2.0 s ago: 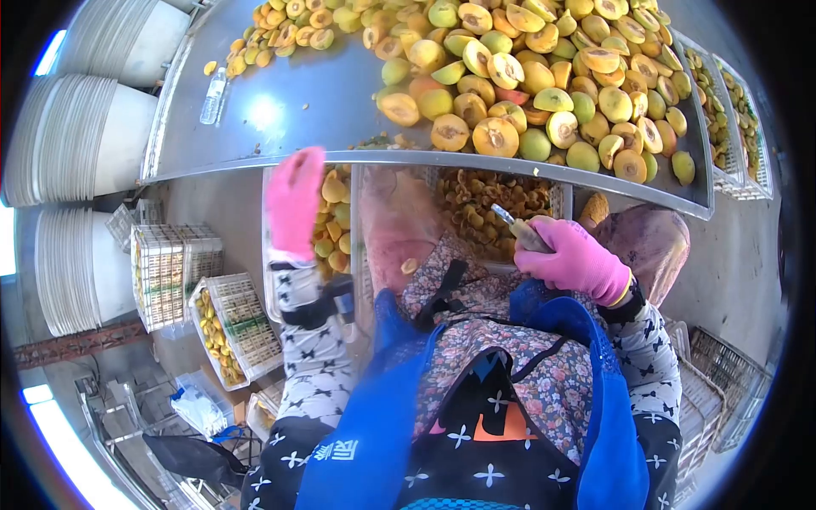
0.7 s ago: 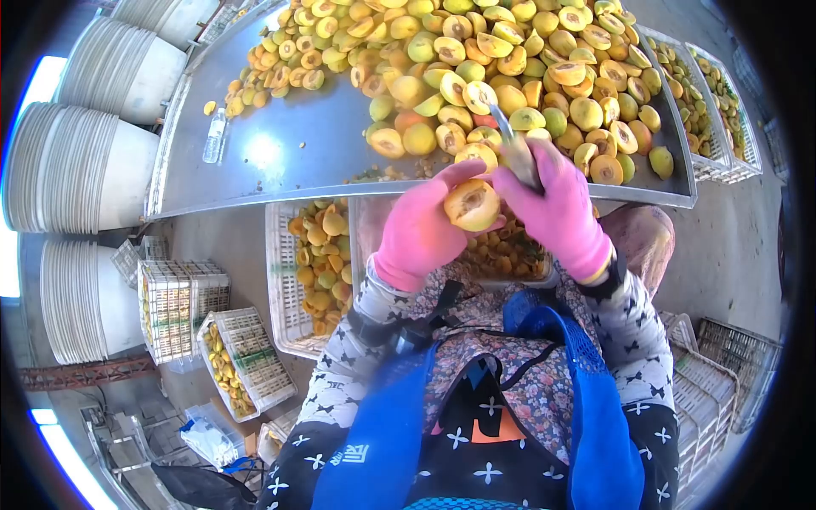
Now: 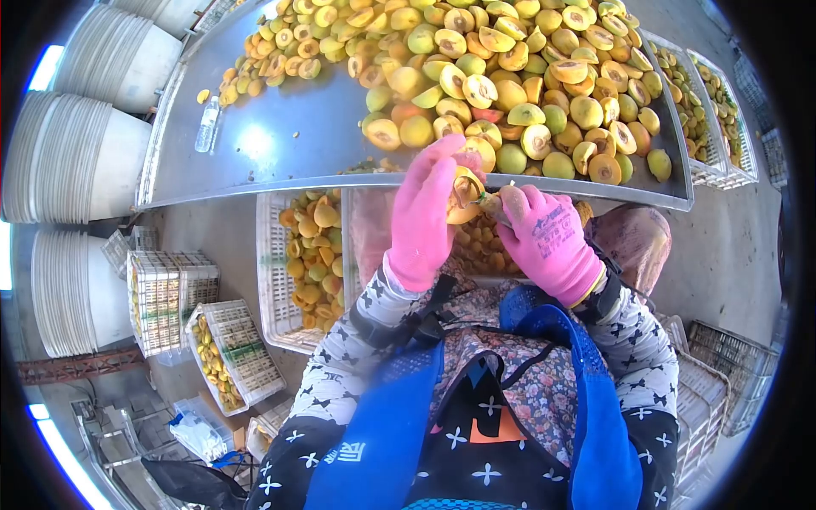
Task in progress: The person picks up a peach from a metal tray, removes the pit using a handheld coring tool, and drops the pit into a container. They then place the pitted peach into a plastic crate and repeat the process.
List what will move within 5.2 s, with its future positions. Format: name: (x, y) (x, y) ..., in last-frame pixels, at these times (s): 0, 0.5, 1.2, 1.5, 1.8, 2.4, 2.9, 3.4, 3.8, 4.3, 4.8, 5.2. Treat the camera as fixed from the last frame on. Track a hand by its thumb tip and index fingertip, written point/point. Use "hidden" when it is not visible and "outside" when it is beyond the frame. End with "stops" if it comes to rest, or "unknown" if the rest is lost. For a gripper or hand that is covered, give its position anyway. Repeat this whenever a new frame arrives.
handheld coring tool: (495, 207) (475, 221) (485, 241) (497, 256) (522, 217) (515, 190) (494, 190) (480, 223) (473, 231) (482, 265) (552, 219) (528, 148)
yellow peach half: (463, 195) (454, 188) (468, 205) (389, 223) hidden hidden hidden hidden hidden hidden hidden hidden
yellow peach half: (381, 133) (381, 133) (381, 133) (381, 133) (381, 133) (372, 140) (456, 174) (465, 184) (463, 190) (406, 215) hidden hidden
left hand: (463, 180)/(462, 147) (441, 154)/(458, 148) (465, 160)/(484, 190) (390, 191)/(394, 188) (343, 150)/(330, 132) (373, 141)/(374, 117) (438, 159)/(462, 137) (443, 158)/(453, 154) (440, 145)/(473, 171) (408, 185)/(420, 191) (485, 161)/(458, 149) (499, 160)/(496, 129)
right hand: (503, 224)/(509, 205) (467, 246)/(482, 235) (480, 275)/(478, 273) (496, 285)/(500, 277) (529, 238)/(535, 226) (512, 217)/(513, 187) (491, 212)/(499, 178) (473, 254)/(483, 228) (465, 263)/(468, 253) (481, 297)/(486, 289) (556, 239)/(559, 218) (510, 169)/(509, 162)

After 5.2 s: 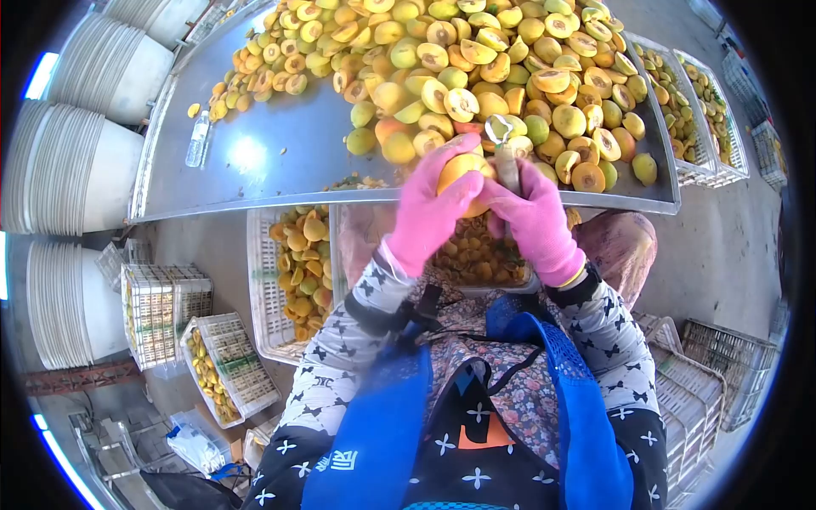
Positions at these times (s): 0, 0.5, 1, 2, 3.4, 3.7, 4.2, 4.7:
handheld coring tool: (506, 163) (470, 215) (459, 236) (452, 251) (515, 226) (478, 213) (468, 203) (493, 174)
large yellow peach half: (465, 181) (432, 211) (433, 207) (434, 214) hidden hidden hidden hidden
yellow peach half: (398, 148) (398, 148) (398, 148) (398, 148) (394, 146) (374, 159) (424, 186) (443, 195)
left hand: (475, 177)/(473, 145) (411, 174)/(433, 152) (417, 176)/(431, 155) (411, 181)/(434, 185) (401, 159)/(384, 131) (368, 166)/(376, 133) (390, 177)/(418, 141) (423, 184)/(439, 157)
right hand: (488, 185)/(487, 177) (477, 232)/(478, 204) (456, 259)/(463, 247) (448, 278)/(452, 272) (514, 250)/(517, 230) (477, 241)/(479, 203) (448, 234)/(460, 217) (468, 194)/(479, 170)

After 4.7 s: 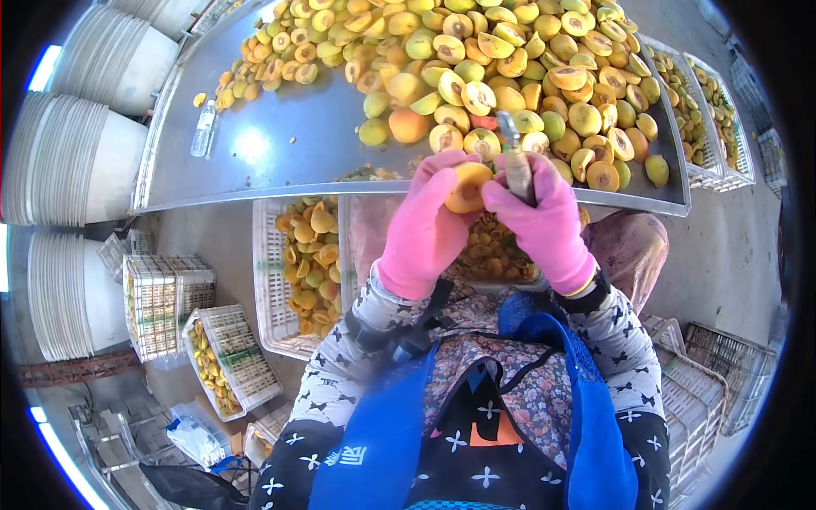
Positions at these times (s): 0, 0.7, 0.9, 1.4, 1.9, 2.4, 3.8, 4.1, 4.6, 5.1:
handheld coring tool: (516, 168) (490, 203) (486, 196) (477, 216) (471, 238) (514, 232) (480, 229) (477, 234) (476, 229) (465, 245)
yellow peach half: (468, 187) (441, 175) (450, 181) (462, 185) (462, 202) hidden hidden hidden hidden hidden
orange-blushed peach half: (408, 124) (408, 124) (408, 124) (408, 124) (408, 124) (408, 124) (453, 208) (451, 209) (449, 203) (453, 202)
left hand: (447, 176)/(462, 149) (432, 160)/(447, 138) (424, 159)/(445, 140) (442, 161)/(459, 148) (441, 155)/(476, 180) (332, 169)/(325, 153) (461, 224)/(452, 185) (448, 214)/(445, 183) (453, 213)/(447, 179) (421, 168)/(442, 161)
right hand: (491, 187)/(501, 163) (484, 226)/(491, 191) (492, 212)/(497, 183) (468, 244)/(479, 226) (464, 274)/(467, 269) (520, 253)/(532, 243) (489, 253)/(497, 234) (482, 256)/(488, 235) (477, 251)/(488, 235) (457, 281)/(461, 273)

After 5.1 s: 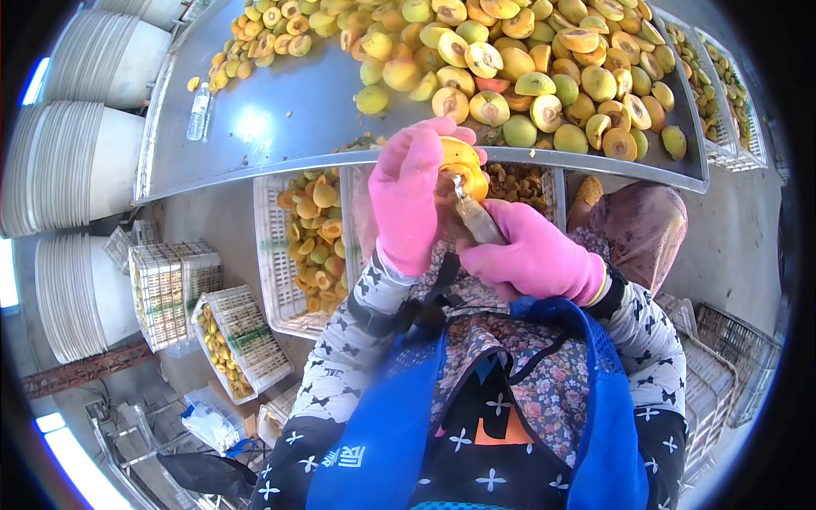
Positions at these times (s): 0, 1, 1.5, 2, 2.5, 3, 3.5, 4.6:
handheld coring tool: (474, 217) (510, 228) (487, 184) (482, 198) (477, 210) (473, 222) (476, 250) (525, 181)
yellow-green peach half: (371, 99) (369, 90) (434, 152) (452, 176) (456, 185) (457, 191) (458, 216) hidden
yellow peach half: (450, 105) (450, 105) (450, 105) (450, 105) (450, 105) (450, 105) (450, 105) (446, 146)
left hand: (421, 131)/(445, 124) (387, 96)/(358, 83) (396, 123)/(437, 113) (446, 155)/(449, 141) (443, 157)/(454, 150) (428, 138)/(469, 162) (460, 161)/(485, 204) (443, 128)/(454, 107)
right hand: (466, 258)/(470, 249) (513, 249)/(525, 233) (488, 203)/(493, 174) (481, 227)/(488, 200) (474, 241)/(479, 207) (468, 246)/(477, 223) (478, 289)/(477, 289) (518, 199)/(527, 173)

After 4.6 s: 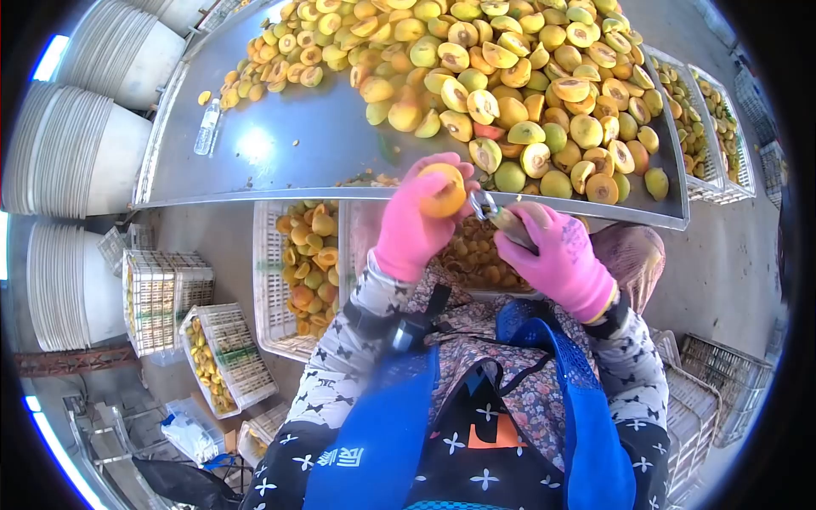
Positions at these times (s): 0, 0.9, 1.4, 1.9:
handheld coring tool: (509, 224) (464, 249) (462, 261) (480, 285)
yellow peach half: (441, 190) (445, 215) (451, 223) (375, 224)
left hand: (440, 175)/(451, 156) (410, 174)/(452, 185) (425, 174)/(464, 197) (375, 199)/(386, 201)
right hand: (501, 240)/(511, 218) (457, 274)/(466, 250) (454, 291)/(456, 290) (484, 310)/(491, 305)

